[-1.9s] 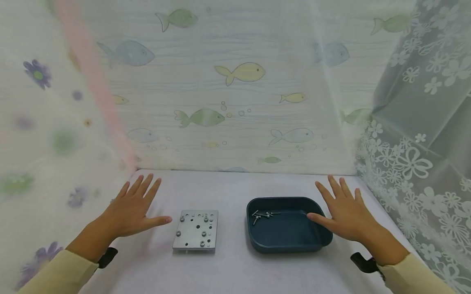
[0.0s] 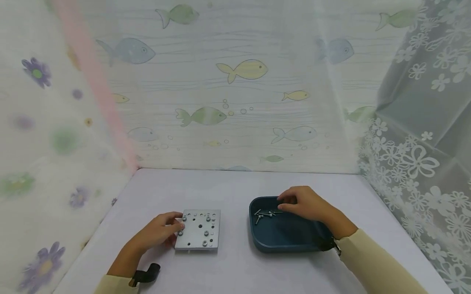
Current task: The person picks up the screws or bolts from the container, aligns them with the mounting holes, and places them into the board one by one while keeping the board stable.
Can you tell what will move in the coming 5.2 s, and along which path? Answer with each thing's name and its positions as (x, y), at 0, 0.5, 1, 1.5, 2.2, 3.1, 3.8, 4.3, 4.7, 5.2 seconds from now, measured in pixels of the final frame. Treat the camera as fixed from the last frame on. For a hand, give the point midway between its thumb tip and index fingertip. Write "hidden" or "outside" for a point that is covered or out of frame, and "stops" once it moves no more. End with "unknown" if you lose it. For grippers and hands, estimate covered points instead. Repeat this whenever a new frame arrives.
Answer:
silver bolt: hidden hidden hidden hidden (266, 212) (250, 202) (233, 215) (225, 222) (223, 224) (222, 225)
right hand: (276, 204) (270, 212) (268, 215) (270, 218) (269, 212) (254, 201) (234, 211) (225, 218) (221, 221) (218, 223)

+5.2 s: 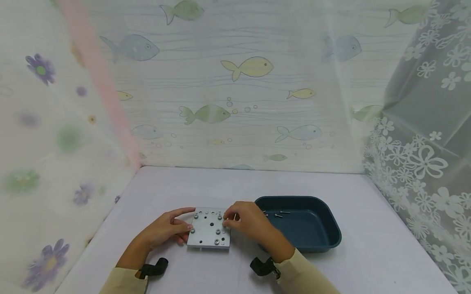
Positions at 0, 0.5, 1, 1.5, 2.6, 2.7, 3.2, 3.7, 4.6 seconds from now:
right hand: (221, 222) (221, 224) (222, 222) (238, 207) (261, 216) (261, 217) (266, 220) (267, 218) (264, 212)

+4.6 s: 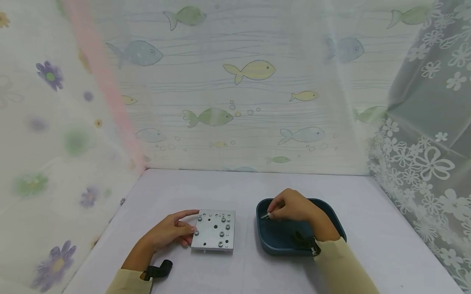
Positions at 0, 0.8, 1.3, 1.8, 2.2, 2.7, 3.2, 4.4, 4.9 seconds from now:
silver bolt: (266, 216) (248, 221) (237, 231) (230, 236) (227, 238) stops
right hand: (267, 214) (250, 220) (237, 229) (229, 235) (225, 238) (224, 241) (223, 243) (254, 210) (267, 213)

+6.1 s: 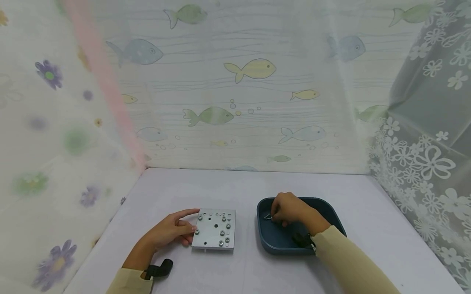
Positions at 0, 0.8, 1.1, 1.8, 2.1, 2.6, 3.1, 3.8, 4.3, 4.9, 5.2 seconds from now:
thin silver screw: (274, 217) (269, 209) (266, 204) (254, 201) (244, 207) (227, 220) (212, 235) (208, 242) stops
right hand: (270, 219) (270, 210) (267, 206) (254, 202) (244, 208) (226, 221) (214, 233) (208, 239) stops

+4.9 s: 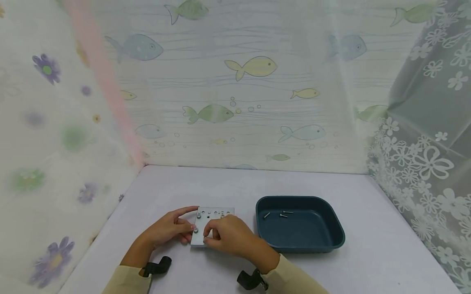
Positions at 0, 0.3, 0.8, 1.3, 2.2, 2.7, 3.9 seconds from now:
right hand: (203, 238) (204, 237) (202, 239) (202, 240) (202, 243) (203, 237) (261, 215)

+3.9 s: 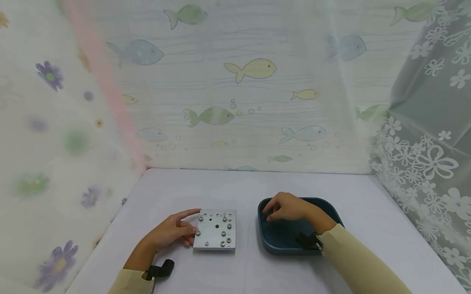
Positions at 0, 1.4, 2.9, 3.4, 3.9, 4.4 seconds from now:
small silver screw: hidden (269, 216) (231, 201) (217, 208) (210, 218) (210, 218)
right hand: (263, 217) (266, 216) (230, 200) (216, 204) (208, 213) (208, 216)

